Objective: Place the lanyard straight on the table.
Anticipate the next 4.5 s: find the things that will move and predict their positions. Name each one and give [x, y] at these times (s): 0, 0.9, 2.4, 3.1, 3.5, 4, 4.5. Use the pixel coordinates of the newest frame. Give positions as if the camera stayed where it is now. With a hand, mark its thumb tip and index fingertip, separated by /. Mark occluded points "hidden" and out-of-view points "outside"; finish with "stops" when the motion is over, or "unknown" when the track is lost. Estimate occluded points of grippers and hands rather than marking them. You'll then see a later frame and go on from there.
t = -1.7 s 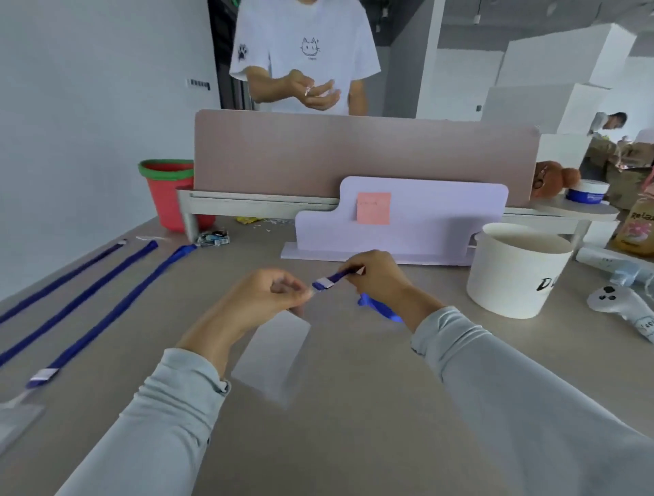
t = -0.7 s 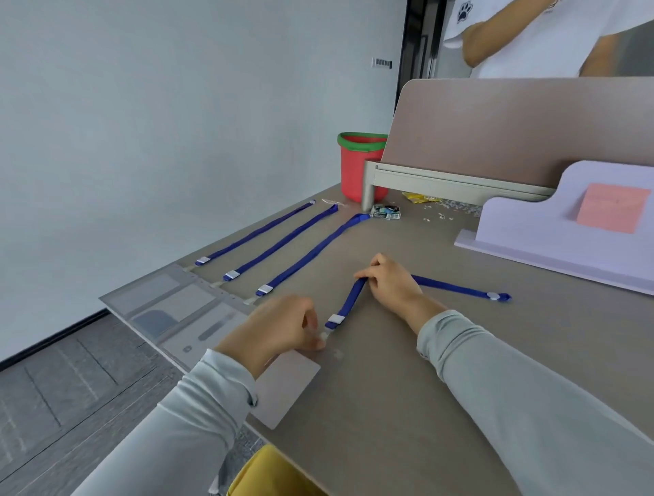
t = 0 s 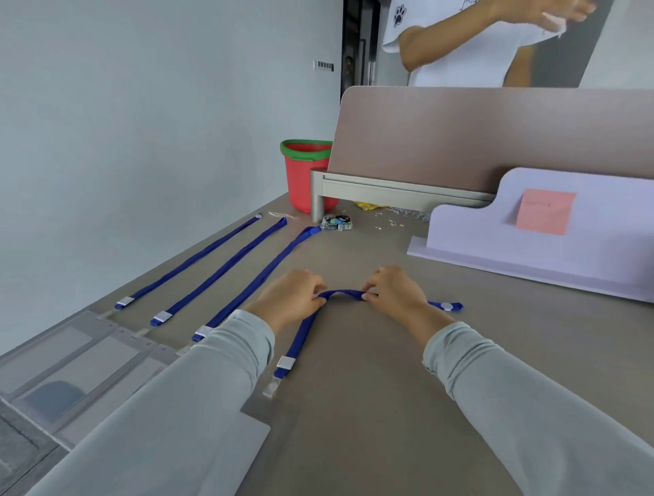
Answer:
blue lanyard with clear badge holder: [312, 315] [294, 300] [294, 304] [301, 304] [306, 302] stops
left hand: [324, 297]/[325, 283] [322, 262]/[323, 276] [324, 271]/[323, 270] [317, 284]/[316, 277] [297, 290]/[303, 277] [312, 287]/[316, 285] [313, 285]/[311, 281]
right hand: [364, 291]/[360, 290] [359, 268]/[356, 272] [376, 244]/[368, 240] [334, 263]/[341, 264] [332, 252]/[334, 243] [331, 273]/[331, 267] [326, 271]/[322, 257]

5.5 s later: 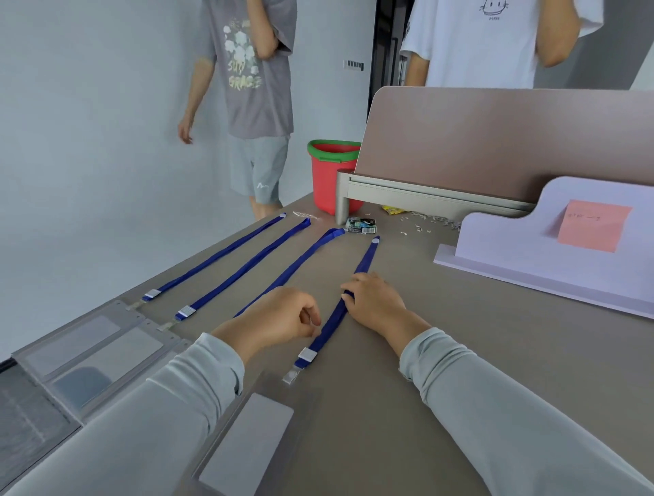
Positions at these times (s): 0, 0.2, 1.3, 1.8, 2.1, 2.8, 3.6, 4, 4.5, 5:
blue lanyard with clear badge holder: [335, 318] [331, 327] [308, 335] [302, 330] [300, 328] [301, 324] [318, 299] stops
left hand: [319, 328]/[320, 322] [307, 362]/[308, 347] [257, 435]/[274, 390] [251, 424]/[269, 381] [246, 423]/[263, 379] [254, 395]/[265, 385] [318, 305]/[312, 299] [319, 300]/[325, 292] stops
right hand: [345, 290]/[342, 284] [341, 300]/[336, 294] [297, 329]/[328, 294] [295, 323]/[321, 290] [295, 323]/[317, 291] [299, 318]/[315, 289] [348, 273]/[348, 272] [347, 269]/[339, 266] [348, 268]/[331, 265] [334, 277]/[320, 270]

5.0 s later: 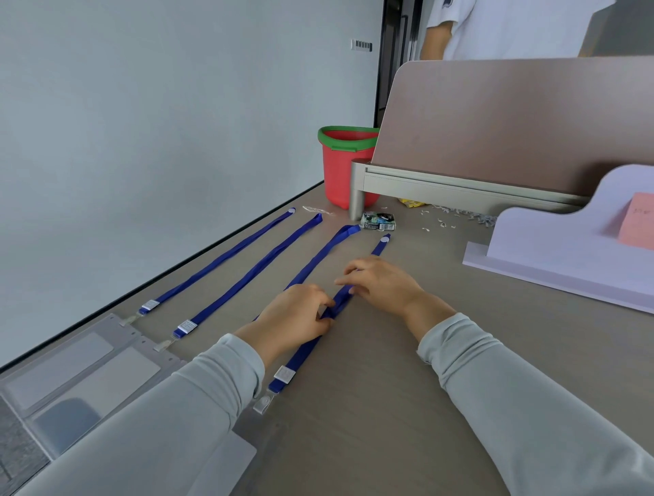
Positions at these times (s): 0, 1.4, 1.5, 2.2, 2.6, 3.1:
blue lanyard with clear badge holder: [331, 312] [335, 307] [335, 306] [321, 323] [312, 345] [309, 350]
left hand: [333, 316]/[340, 299] [329, 311]/[336, 306] [331, 312]/[342, 302] [305, 330]/[312, 310] [265, 451]/[290, 417] [259, 471]/[283, 424]
right hand: [351, 285]/[335, 276] [354, 284]/[353, 277] [351, 285]/[359, 269] [331, 290]/[340, 270] [295, 344]/[322, 308] [299, 347]/[324, 303]

